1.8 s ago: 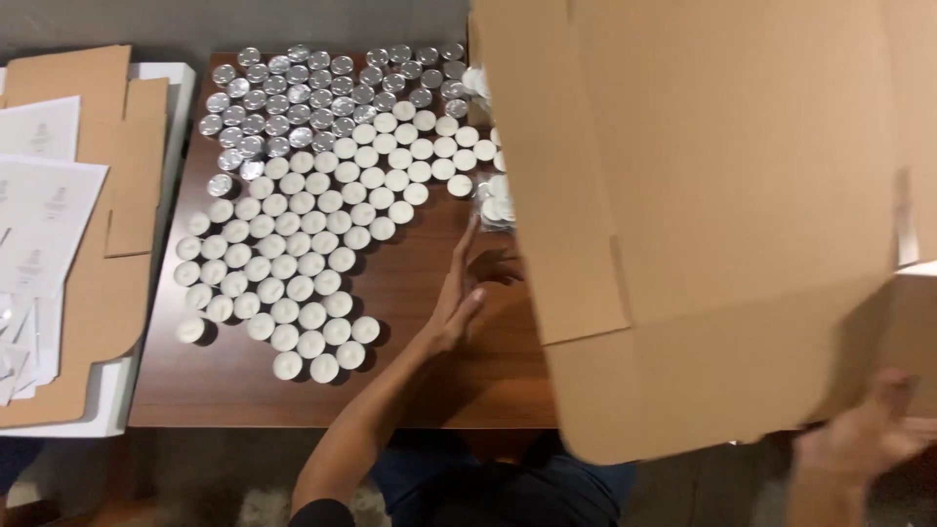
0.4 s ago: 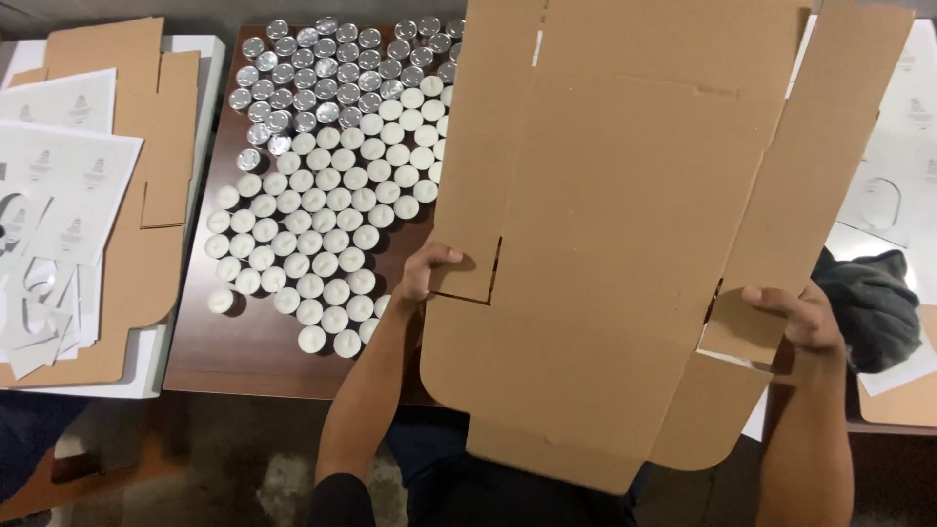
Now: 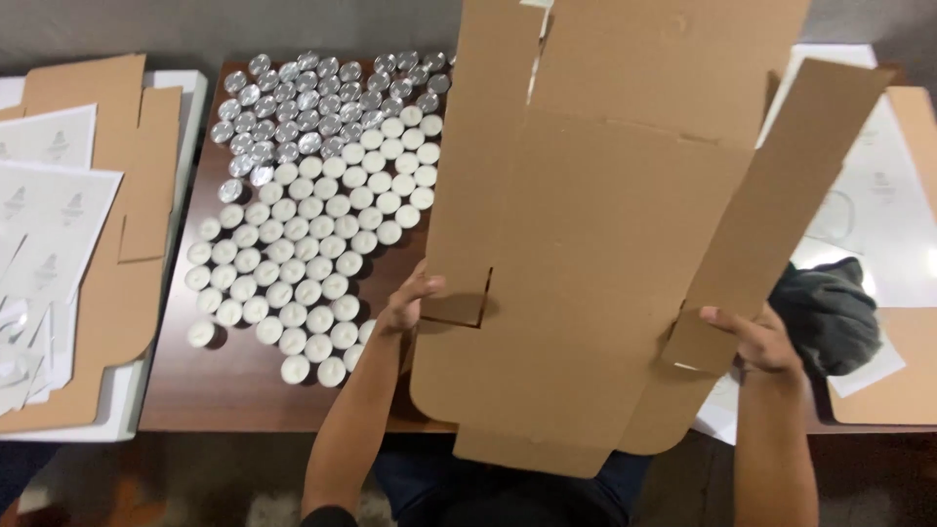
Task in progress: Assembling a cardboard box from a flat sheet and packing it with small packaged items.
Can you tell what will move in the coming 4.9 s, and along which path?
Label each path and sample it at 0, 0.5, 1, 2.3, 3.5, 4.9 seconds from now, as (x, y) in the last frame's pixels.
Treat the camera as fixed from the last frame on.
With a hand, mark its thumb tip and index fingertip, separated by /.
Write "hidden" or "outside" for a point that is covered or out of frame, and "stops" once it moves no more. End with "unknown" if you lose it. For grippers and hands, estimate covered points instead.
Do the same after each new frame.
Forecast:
brown cardboard box blank: (608, 212) (661, 227) (704, 254) (679, 276) (684, 280) (566, 219)
left hand: (434, 285)/(458, 258) (378, 256)/(444, 258) (413, 279)/(459, 242) (480, 292)/(457, 218) (445, 288)/(452, 259) (437, 279)/(409, 215)
right hand: (710, 314)/(711, 297) (725, 345)/(735, 328) (729, 359)/(746, 354) (663, 398)/(692, 392) (692, 439)/(713, 413) (689, 313)/(693, 259)

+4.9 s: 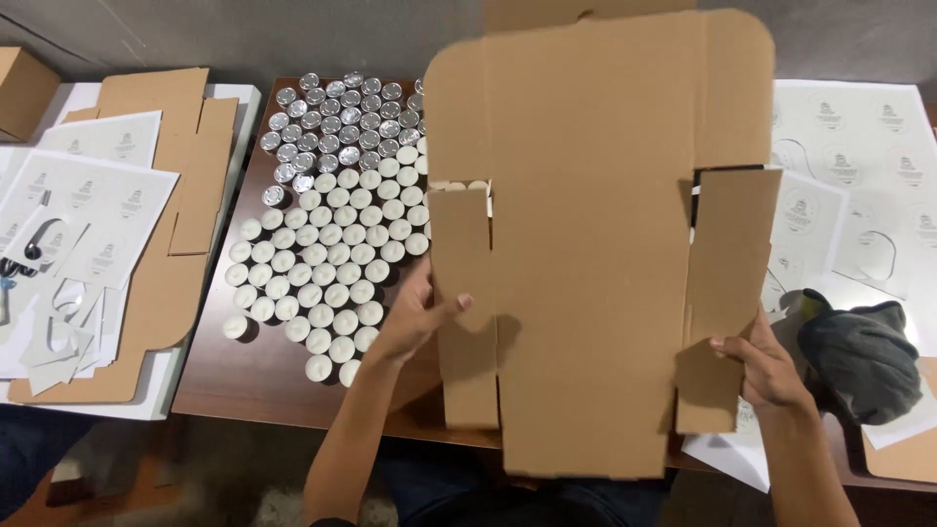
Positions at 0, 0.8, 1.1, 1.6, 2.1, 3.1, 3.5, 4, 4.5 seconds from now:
brown cardboard box blank: (593, 242) (551, 275) (541, 274) (545, 263) (539, 266) (539, 261) (539, 244) (540, 253) (541, 255)
left hand: (463, 292)/(440, 229) (468, 320)/(438, 252) (478, 316)/(456, 247) (456, 281)/(464, 233) (477, 286)/(497, 276) (478, 257)/(476, 245) (457, 253)/(475, 231) (438, 289)/(463, 292) (440, 287)/(457, 289)
right hand: (715, 345)/(722, 290) (647, 319)/(671, 303) (632, 318)/(644, 298) (646, 285)/(649, 237) (616, 281)/(592, 265) (617, 260)/(598, 258) (623, 235)/(598, 239) (644, 308)/(609, 296) (634, 308)/(622, 299)

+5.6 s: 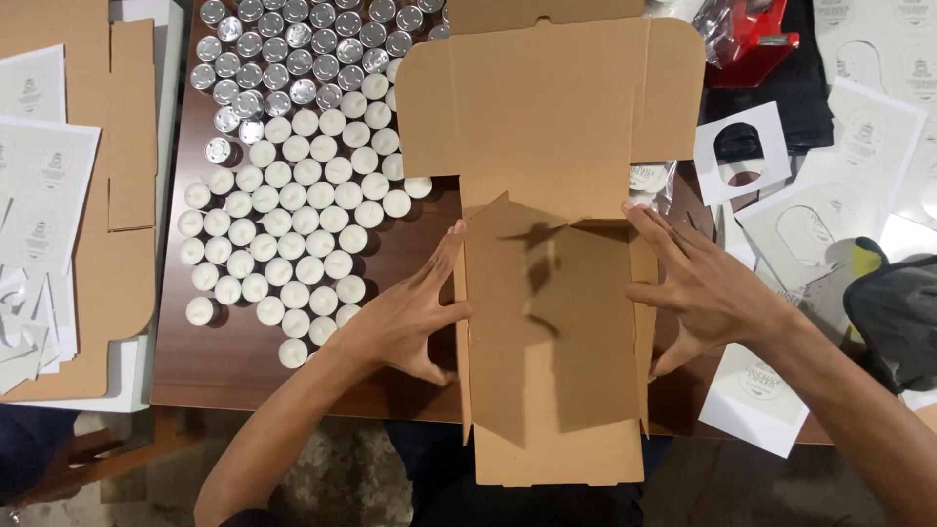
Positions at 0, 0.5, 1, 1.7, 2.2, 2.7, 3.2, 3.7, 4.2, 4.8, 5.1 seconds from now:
brown cardboard box blank: (549, 227) (544, 226) (542, 218) (542, 222) (544, 229) (545, 229) (546, 223) (546, 220) (547, 217) (549, 210) (549, 204)
left hand: (463, 380)/(479, 303) (458, 390)/(452, 319) (434, 386)/(438, 358) (423, 399)/(463, 351) (444, 357)/(483, 347) (447, 359)/(479, 348) (431, 382)/(474, 351) (415, 398)/(460, 397) (499, 380)/(501, 341) (493, 358)/(445, 234) (475, 357)/(457, 271)
right hand: (645, 387)/(629, 291) (672, 400)/(638, 333) (661, 408)/(616, 354) (698, 380)/(674, 377) (708, 379)/(649, 392) (709, 384)/(646, 385) (597, 357)/(629, 354) (588, 330)/(620, 340) (596, 340)/(618, 346) (618, 347)/(612, 258) (607, 355)/(606, 223)

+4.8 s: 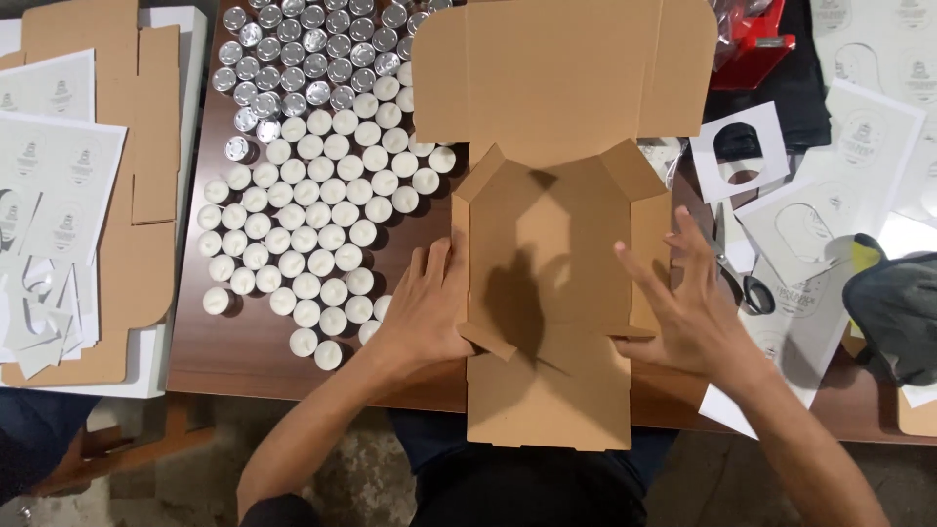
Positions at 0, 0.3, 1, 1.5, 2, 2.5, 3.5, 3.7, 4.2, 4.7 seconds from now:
brown cardboard box blank: (552, 202) (552, 197) (555, 193) (556, 189) (556, 188) (553, 187) (559, 188) (559, 182) (552, 171) (552, 175)
left hand: (496, 346)/(452, 224) (479, 345)/(463, 262) (494, 328)/(511, 301) (507, 327)/(516, 328) (508, 331)/(516, 325) (510, 325)/(514, 318) (503, 326)/(508, 310) (495, 361)/(511, 306) (519, 313)/(493, 318) (512, 293)/(493, 272)
right hand: (619, 337)/(612, 249) (607, 344)/(607, 215) (591, 345)/(598, 221) (593, 351)/(603, 322) (622, 310)/(628, 308) (612, 337)/(608, 314) (644, 395)/(617, 353) (650, 363)/(631, 339) (640, 293)/(654, 282) (590, 326)/(618, 262)

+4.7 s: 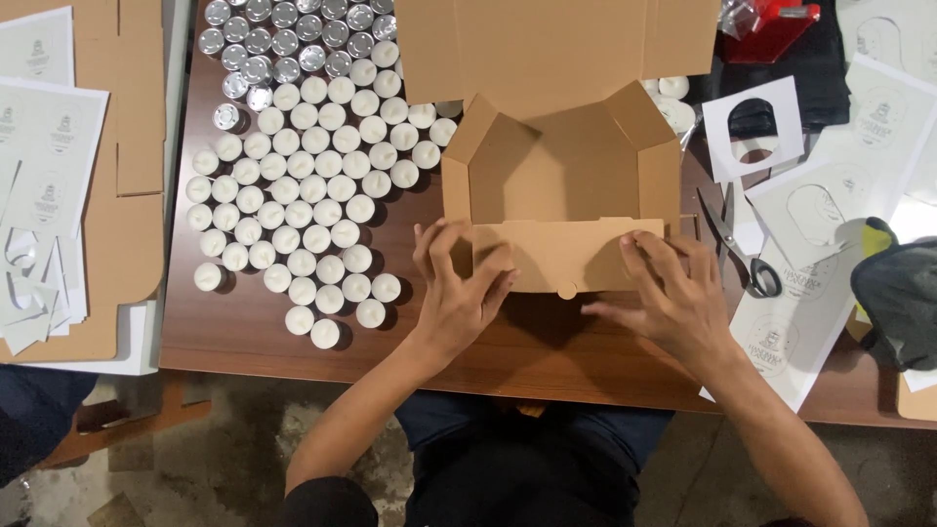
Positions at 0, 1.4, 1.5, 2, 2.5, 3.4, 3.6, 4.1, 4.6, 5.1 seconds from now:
brown cardboard box blank: (556, 146) (571, 154) (573, 156) (576, 158) (587, 166) (581, 163) (602, 166) (598, 163) (595, 168) (591, 167)
left hand: (513, 270)/(493, 248) (504, 317)/(448, 273) (499, 324)/(443, 266) (513, 315)/(477, 262) (519, 318)/(525, 305) (522, 334)/(459, 232) (522, 342)/(494, 226) (529, 326)/(527, 296) (531, 331)/(474, 262) (520, 325)/(541, 309)
right hand: (591, 305)/(623, 239) (550, 320)/(549, 288) (549, 326)/(545, 293) (542, 311)/(541, 286) (558, 315)/(562, 294) (627, 338)/(653, 304) (660, 265)/(697, 231) (598, 327)/(618, 287) (595, 328)/(588, 322) (599, 337)/(601, 325)

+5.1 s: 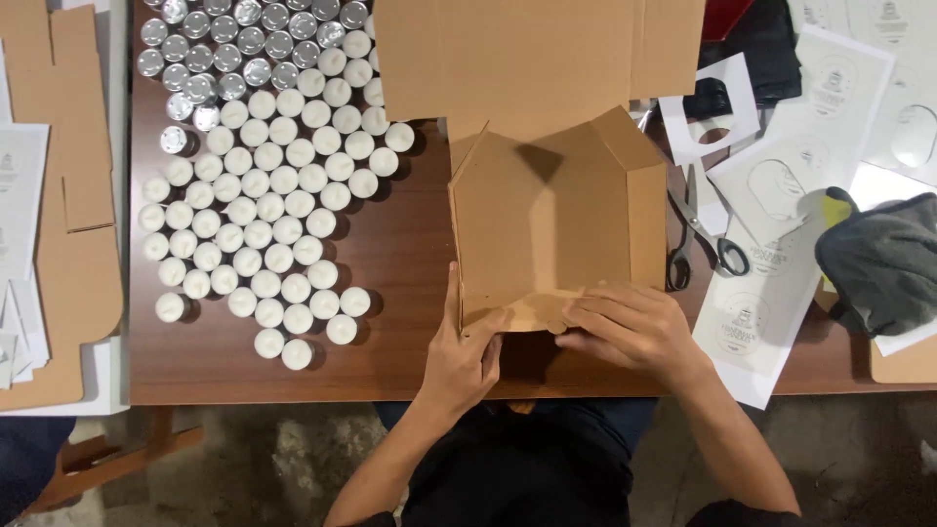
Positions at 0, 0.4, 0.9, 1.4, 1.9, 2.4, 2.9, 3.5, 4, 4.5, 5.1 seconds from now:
brown cardboard box blank: (548, 161) (543, 160) (547, 159) (551, 169) (543, 170) (538, 167) (543, 166) (539, 173) (535, 177) (533, 182) (529, 184)
left hand: (492, 326)/(511, 308) (490, 326)/(503, 311) (498, 330)/(502, 315) (521, 336)/(513, 325) (524, 333)/(536, 324) (514, 331)/(525, 322) (514, 334)/(521, 327) (522, 337)/(513, 309) (457, 209)/(477, 186) (444, 224)/(475, 196) (444, 236)/(479, 200)
right hand: (570, 332)/(572, 319) (615, 323)/(630, 301) (600, 322)/(609, 313) (575, 331)/(573, 324) (573, 323)/(565, 324) (567, 322)/(562, 320) (606, 250)/(633, 223) (608, 187)/(599, 187) (603, 190)/(594, 189) (585, 201)/(583, 177) (551, 347)/(527, 329)

